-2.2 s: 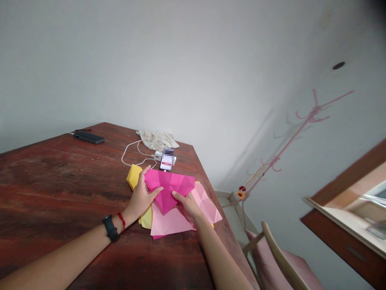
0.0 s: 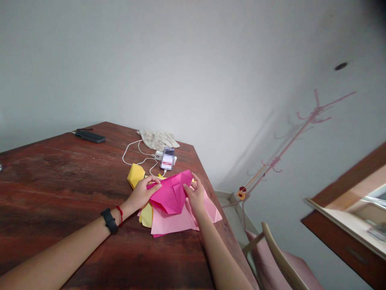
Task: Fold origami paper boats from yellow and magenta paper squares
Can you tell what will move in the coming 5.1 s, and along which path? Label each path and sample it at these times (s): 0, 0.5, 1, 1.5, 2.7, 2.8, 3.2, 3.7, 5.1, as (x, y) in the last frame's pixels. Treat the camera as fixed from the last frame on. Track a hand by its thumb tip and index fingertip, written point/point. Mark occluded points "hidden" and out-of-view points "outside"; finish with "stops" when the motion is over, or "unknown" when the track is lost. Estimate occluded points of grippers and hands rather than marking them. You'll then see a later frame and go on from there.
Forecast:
magenta origami paper: (171, 193) (172, 193) (174, 189) (179, 187) (177, 187) (177, 187) (175, 186) (173, 188) (166, 187)
left hand: (160, 185)/(159, 186) (164, 187)/(162, 187) (165, 189)/(166, 185) (169, 198)/(168, 188) (164, 191)/(168, 186) (163, 192)/(168, 186) (161, 185)/(163, 181) (164, 189)/(165, 184) unknown
right hand: (184, 185)/(191, 174) (184, 184)/(191, 174) (188, 183)/(196, 173) (191, 183)/(199, 174) (190, 183)/(197, 180) (191, 183)/(197, 181) (189, 183)/(196, 178) (180, 188)/(196, 172) (177, 193)/(185, 194)

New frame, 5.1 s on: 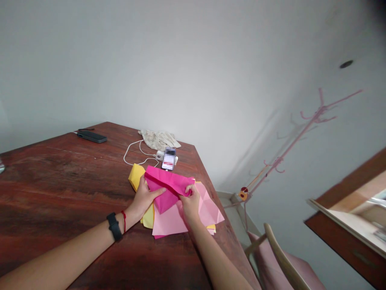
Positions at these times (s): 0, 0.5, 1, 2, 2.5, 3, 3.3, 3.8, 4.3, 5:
magenta origami paper: (168, 187) (161, 180) (164, 183) (166, 183) (160, 185) (162, 186) (163, 181) (161, 179) (168, 182) (179, 188)
right hand: (178, 193)/(187, 195) (171, 194)/(171, 191) (175, 190)/(176, 187) (175, 189)/(182, 176) (171, 195)/(168, 193) (168, 196)/(166, 193) (168, 200)/(166, 187) (168, 196)/(162, 192) (168, 197)/(165, 195) (168, 197)/(173, 194)

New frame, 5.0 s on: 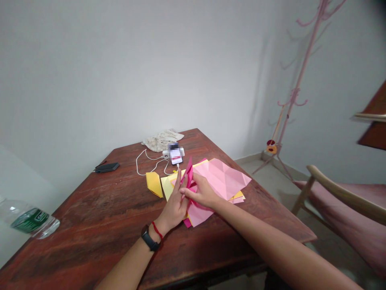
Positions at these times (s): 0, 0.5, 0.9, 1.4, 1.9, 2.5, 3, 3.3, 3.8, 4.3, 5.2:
magenta origami paper: (188, 177) (190, 171) (187, 168) (192, 176) (193, 184) (195, 189) (195, 193) (194, 196) (200, 204) (184, 191) (183, 192)
left hand: (188, 194)/(188, 175) (190, 195)/(189, 176) (188, 193)/(191, 178) (190, 194)/(184, 173) (183, 185)/(181, 180) (183, 183)/(185, 182) (188, 189)/(188, 184) (192, 193)/(190, 190) (192, 194)/(193, 197) (178, 182)/(180, 184) (174, 180)/(176, 180)
right hand: (180, 190)/(185, 186) (191, 175)/(189, 179) (195, 166)/(191, 171) (199, 163)/(193, 165) (196, 165)/(192, 170) (188, 175)/(195, 161) (187, 176)/(190, 164) (190, 172)/(188, 168) (190, 170)/(190, 178) (186, 179)/(188, 185) (182, 186)/(187, 190)

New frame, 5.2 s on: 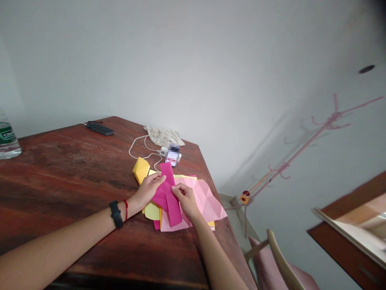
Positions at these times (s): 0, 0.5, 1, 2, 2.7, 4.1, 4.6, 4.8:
magenta origami paper: (169, 193) (176, 191) (168, 196) (168, 196) (168, 194) (183, 194) (179, 188) (174, 181)
left hand: (167, 177)/(167, 179) (169, 190)/(172, 190) (173, 189)/(172, 190) (175, 192)/(174, 187) (172, 187)/(173, 184) (178, 212)/(182, 185) (169, 193)/(176, 184) (171, 186)/(172, 183)
right hand: (172, 187)/(172, 193) (179, 183)/(180, 189) (172, 187)/(171, 193) (176, 185)/(175, 186) (175, 186)/(173, 186) (179, 190)/(176, 185) (181, 185)/(177, 188) (186, 180)/(172, 188)

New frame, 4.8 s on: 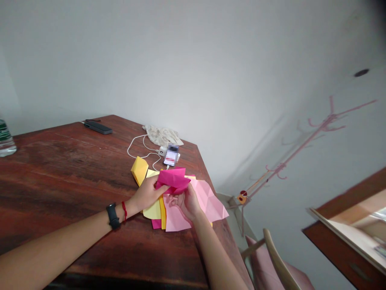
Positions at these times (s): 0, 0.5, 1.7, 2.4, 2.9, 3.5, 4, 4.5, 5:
magenta origami paper: (173, 180) (169, 185) (167, 195) (168, 204) (167, 201) (176, 193) (170, 197) (171, 196) (166, 199)
left hand: (170, 185)/(170, 183) (171, 186)/(171, 180) (165, 190)/(172, 179) (169, 191)/(176, 188) stops
right hand: (184, 179)/(170, 188) (178, 181)/(172, 185) (172, 187)/(167, 191) (171, 188)/(168, 191) (174, 190)/(173, 190) (181, 187)/(182, 183) (175, 191)/(179, 188) (174, 195)/(177, 190) (173, 197)/(177, 195)

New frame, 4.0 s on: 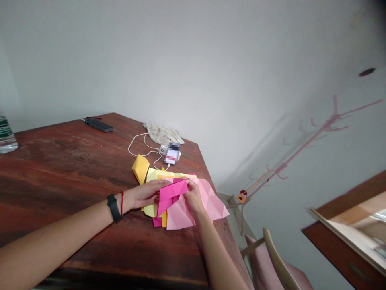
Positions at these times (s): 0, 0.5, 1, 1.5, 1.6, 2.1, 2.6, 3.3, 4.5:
magenta origami paper: (171, 195) (172, 194) (167, 197) (172, 193) (173, 191) (175, 181) stops
right hand: (176, 189)/(180, 186) (175, 193)/(178, 188) (175, 196)/(178, 193) (178, 189)/(179, 187) (179, 189)/(179, 187) (177, 185)/(175, 184) (177, 185)/(173, 183) (175, 185)/(178, 179) (171, 194)/(171, 183)

